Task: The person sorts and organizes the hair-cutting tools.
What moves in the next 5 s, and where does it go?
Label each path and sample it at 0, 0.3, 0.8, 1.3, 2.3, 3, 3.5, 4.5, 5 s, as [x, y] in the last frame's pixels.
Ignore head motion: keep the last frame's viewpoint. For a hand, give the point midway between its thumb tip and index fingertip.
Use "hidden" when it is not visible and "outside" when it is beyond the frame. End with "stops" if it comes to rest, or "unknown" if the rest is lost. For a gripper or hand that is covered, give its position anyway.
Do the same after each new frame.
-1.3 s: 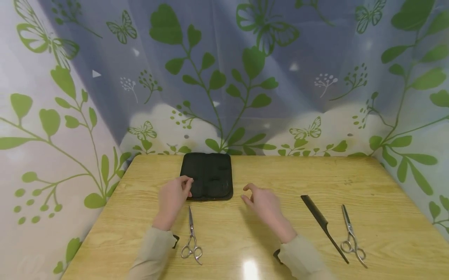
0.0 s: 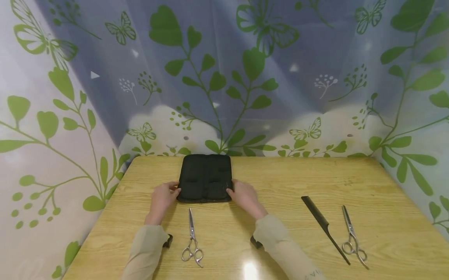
black zippered tool case: [206, 178] [206, 179] [207, 179] [211, 179] [222, 180] [231, 180] [236, 180] [241, 181] [244, 181]
left hand: [182, 184] [182, 187] [184, 187] [188, 188] [199, 189] [207, 189] [213, 189] [218, 189] [221, 189]
right hand: [230, 183] [229, 184] [231, 186] [236, 189] [246, 189] [255, 191] [260, 189] [264, 188] [267, 188]

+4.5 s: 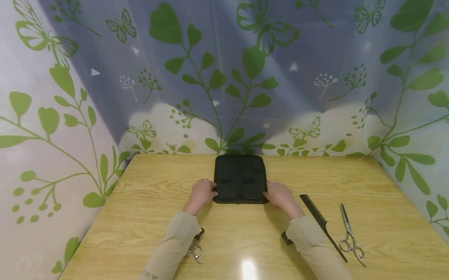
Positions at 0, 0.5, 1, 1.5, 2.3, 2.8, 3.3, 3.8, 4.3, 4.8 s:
black zippered tool case: [241, 179] [244, 179] [247, 179] [249, 179] [249, 179] [249, 180] [249, 181] [250, 184] [250, 186] [250, 188]
left hand: [218, 187] [220, 187] [224, 187] [226, 187] [226, 185] [226, 187] [226, 189] [225, 191] [225, 194] [225, 196]
right hand: [263, 186] [266, 186] [270, 185] [271, 184] [271, 185] [271, 186] [272, 188] [272, 190] [272, 192] [273, 195]

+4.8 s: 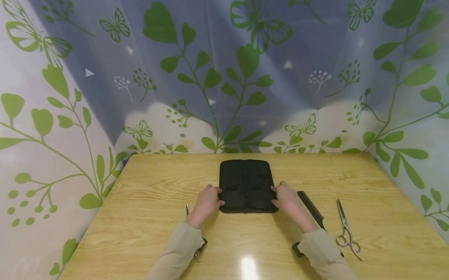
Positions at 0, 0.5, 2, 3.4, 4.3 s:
black zippered tool case: [247, 186] [247, 187] [248, 194] [248, 200] [249, 207]
left hand: [223, 195] [223, 196] [223, 203] [223, 211] [223, 217]
right hand: [270, 192] [270, 195] [272, 200] [273, 208] [275, 215]

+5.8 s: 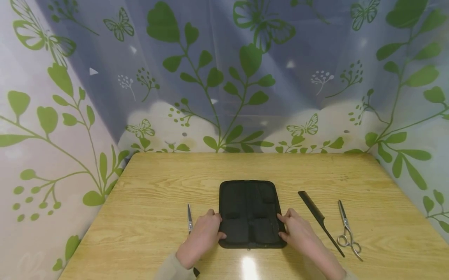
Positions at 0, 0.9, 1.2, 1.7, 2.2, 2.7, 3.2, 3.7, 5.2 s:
black tail comb: [319, 218] [319, 218] [319, 218] [318, 217] [317, 217] [314, 217] [309, 212] [290, 203] [258, 215]
left hand: [224, 224] [224, 226] [224, 225] [223, 225] [222, 226] [222, 226] [223, 220] [236, 211] [256, 202]
right hand: [276, 220] [276, 223] [289, 200] [308, 201] [306, 200] [302, 200] [299, 197] [284, 187] [260, 195]

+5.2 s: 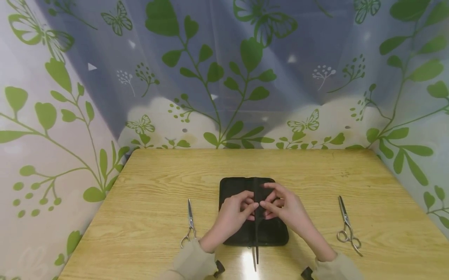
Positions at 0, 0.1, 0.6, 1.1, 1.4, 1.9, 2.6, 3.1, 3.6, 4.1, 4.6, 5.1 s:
black tail comb: [258, 212] [258, 212] [254, 214] [232, 182] [223, 168] [224, 171] [229, 176] [231, 180] [231, 186] [233, 191] [234, 195] [234, 198]
left hand: [256, 198] [256, 198] [252, 197] [232, 173] [221, 157] [222, 160] [227, 168] [229, 172] [230, 175] [231, 179] [231, 181] [232, 182]
right hand: [260, 191] [260, 192] [261, 199] [265, 212] [266, 216] [266, 220] stops

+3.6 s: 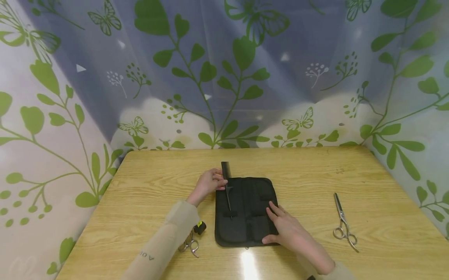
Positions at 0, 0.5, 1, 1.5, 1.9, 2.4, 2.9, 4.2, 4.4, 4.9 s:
black tail comb: [227, 186] [229, 192] [230, 195] [230, 198] [229, 199] [229, 199] [229, 202] [231, 206] stops
left hand: [226, 176] [226, 179] [227, 182] [228, 183] [227, 183] [226, 177] [229, 181] [230, 188] stops

